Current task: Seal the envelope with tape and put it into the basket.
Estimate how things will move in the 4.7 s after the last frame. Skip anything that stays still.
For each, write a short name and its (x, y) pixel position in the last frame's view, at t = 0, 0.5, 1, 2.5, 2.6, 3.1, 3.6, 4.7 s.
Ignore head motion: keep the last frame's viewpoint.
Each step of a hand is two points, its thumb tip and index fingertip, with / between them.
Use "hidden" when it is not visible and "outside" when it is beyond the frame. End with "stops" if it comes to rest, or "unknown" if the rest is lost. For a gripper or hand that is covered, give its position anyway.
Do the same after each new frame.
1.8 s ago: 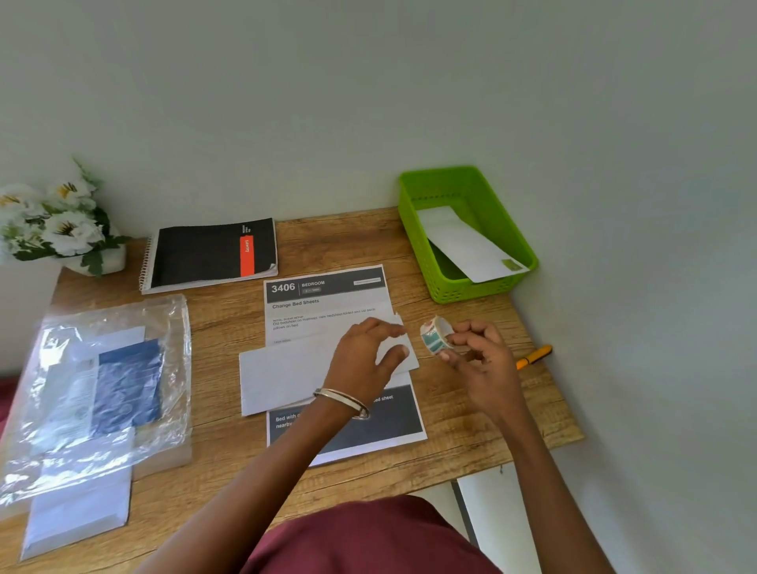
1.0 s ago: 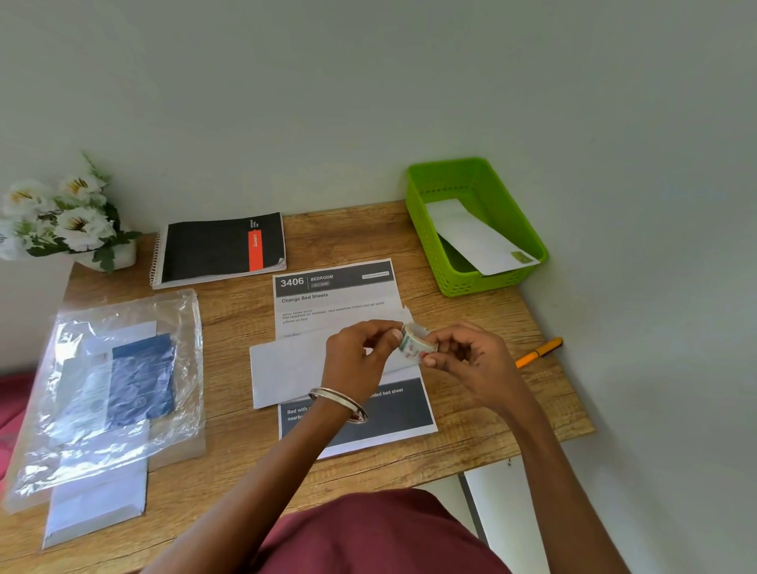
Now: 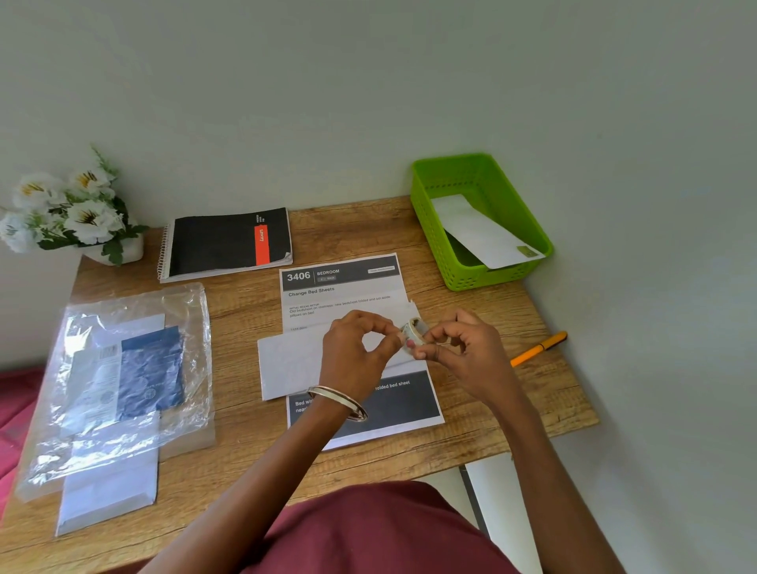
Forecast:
small roll of patterned tape: (414, 334) (458, 331) (479, 321) stops
small piece of tape with a red print: (408, 341) (396, 333) (389, 339) (409, 313) stops
left hand: (400, 330)/(400, 332) (380, 326)/(387, 328) (381, 328)/(386, 326) (391, 331)/(388, 309) (390, 330)/(390, 307) stops
right hand: (413, 350)/(420, 341) (449, 336)/(463, 332) (471, 336)/(480, 321) (401, 309)/(418, 301) (398, 309)/(417, 300) (404, 307)/(418, 301) (395, 312)/(419, 307) (403, 326)/(425, 306)

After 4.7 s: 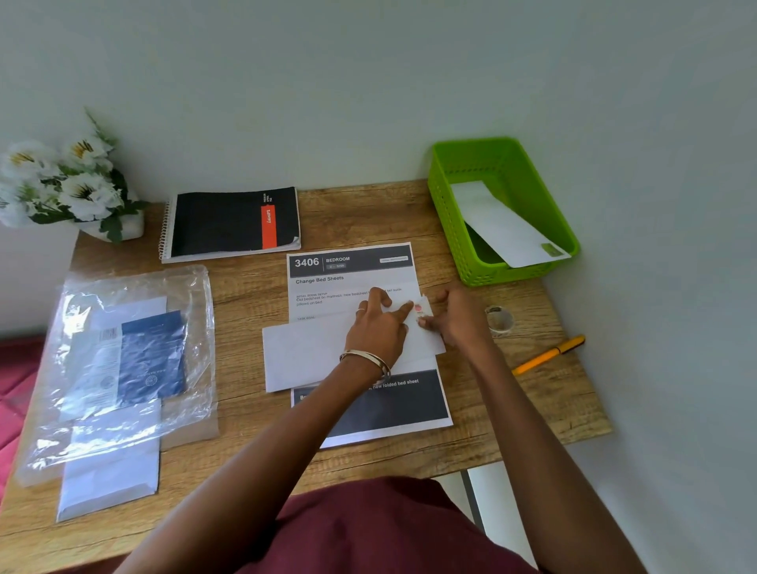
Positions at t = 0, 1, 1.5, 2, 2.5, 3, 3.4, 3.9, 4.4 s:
small piece of tape with a red print: (420, 307) (420, 310) (420, 311) (416, 312) (428, 288) (547, 250) (590, 237) (551, 247) (551, 247)
long white envelope: (350, 344) (350, 344) (354, 341) (350, 342) (360, 329) (448, 244) (532, 225) (508, 223) (508, 223)
left hand: (400, 321)/(407, 297) (402, 322)/(411, 299) (377, 330)/(376, 296) (288, 356)/(254, 335) (273, 331)/(269, 336) (326, 211)/(321, 201) (430, 236)/(436, 227) (369, 258)/(376, 256) (308, 312)/(287, 301)
right hand: (415, 321)/(438, 301) (412, 306)/(435, 303) (414, 331)/(433, 301) (409, 321)/(430, 323) (425, 304)/(432, 297) (536, 265)/(538, 258) (571, 240)/(569, 245) (569, 224)/(561, 258) (399, 306)/(417, 299)

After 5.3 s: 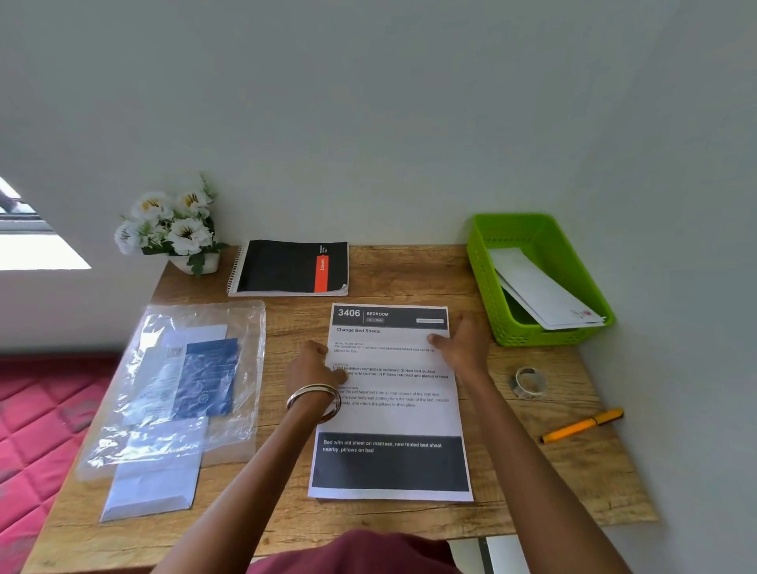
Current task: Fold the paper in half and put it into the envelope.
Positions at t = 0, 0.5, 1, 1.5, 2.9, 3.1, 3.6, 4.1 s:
printed sheet of paper: (390, 392) (391, 393) (389, 402) (389, 404) (392, 366) stops
left hand: (348, 371)/(327, 351) (345, 371)/(309, 331) (341, 363)/(338, 344) (338, 366)/(340, 343) (342, 337)/(336, 330) (349, 341)/(338, 331) (358, 412)/(346, 336) (356, 411)/(347, 336)
right hand: (422, 338)/(447, 324) (432, 334)/(431, 323) (437, 368)/(415, 354) (412, 353)/(416, 325) (480, 368)/(462, 378) (464, 375)/(460, 373) (363, 403)/(396, 380) (452, 387)/(475, 379)

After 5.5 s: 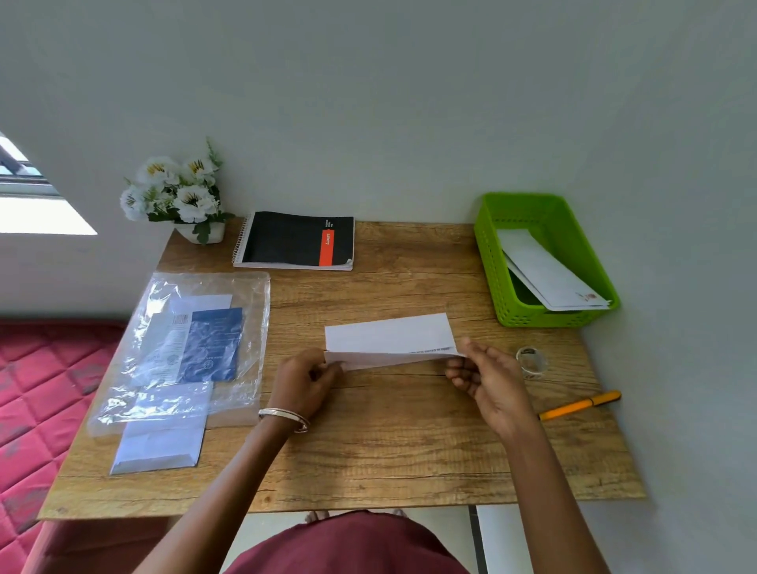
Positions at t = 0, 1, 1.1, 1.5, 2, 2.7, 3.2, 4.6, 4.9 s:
left hand: (341, 366)/(331, 375) (344, 355)/(349, 327) (346, 358)/(349, 326) (350, 365)/(348, 334) (340, 320)/(334, 313) (343, 350)/(341, 332) (346, 353)/(355, 330) (166, 455)/(110, 437) (155, 452)/(102, 440)
right hand: (461, 341)/(457, 344) (391, 352)/(398, 317) (414, 352)/(421, 318) (426, 368)/(434, 320) (458, 334)/(459, 342) (437, 356)/(439, 321) (395, 345)/(396, 313) (231, 416)/(236, 391) (228, 417)/(233, 388)

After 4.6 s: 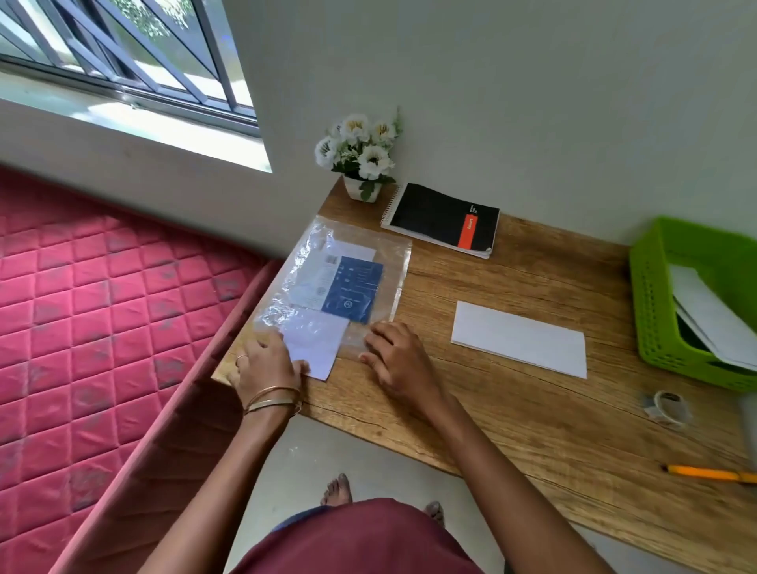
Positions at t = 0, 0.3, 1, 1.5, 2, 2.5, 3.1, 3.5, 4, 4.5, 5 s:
white envelope with a yellow flap strip: (323, 309) (323, 311) (290, 269) (387, 247) (435, 341) (461, 353) (457, 352) (458, 350) (467, 350) (459, 344) (472, 345)
left hand: (306, 365)/(270, 336) (298, 361)/(262, 336) (239, 205)/(253, 193) (367, 246)/(381, 226) (484, 388)/(484, 350) (482, 404)/(516, 309) (513, 405)/(513, 311) (501, 399)/(525, 317) (477, 386)/(499, 308) (497, 387)/(508, 309) (508, 394)/(525, 312)
right hand: (363, 353)/(368, 334) (361, 353)/(366, 331) (360, 356)/(367, 331) (473, 291)/(431, 298) (503, 343)/(513, 328) (555, 347)/(545, 329) (552, 353)/(549, 334) (533, 370)/(529, 356) (543, 362)/(543, 352) (556, 337)/(578, 325) (544, 331)/(533, 333)

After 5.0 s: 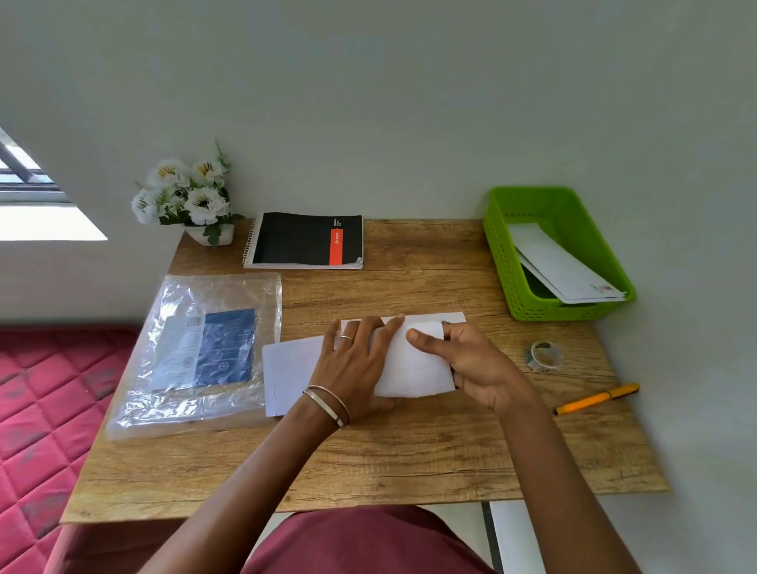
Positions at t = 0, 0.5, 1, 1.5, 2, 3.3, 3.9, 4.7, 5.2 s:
printed sheet of paper: (409, 318) (409, 318) (410, 337) (466, 301) (475, 320) hidden hidden hidden hidden
white envelope with a yellow flap strip: (357, 366) (323, 361) (300, 349) (302, 352) (312, 349) (342, 368) (347, 368) (385, 371) (382, 372)
left hand: (404, 402)/(395, 317) (365, 382)/(357, 318) (342, 371)/(321, 300) (344, 375)/(327, 303) (355, 372)/(336, 299) (395, 394)/(378, 307) (404, 406)/(385, 308) (403, 388)/(416, 355) (403, 387)/(419, 358)
right hand: (409, 334)/(404, 337) (430, 320)/(428, 326) (428, 332)/(461, 329) (512, 299)/(517, 287) (527, 321)/(531, 308) (424, 336)/(422, 333) (403, 366)/(401, 354) (451, 363)/(469, 349) (460, 364)/(456, 349)

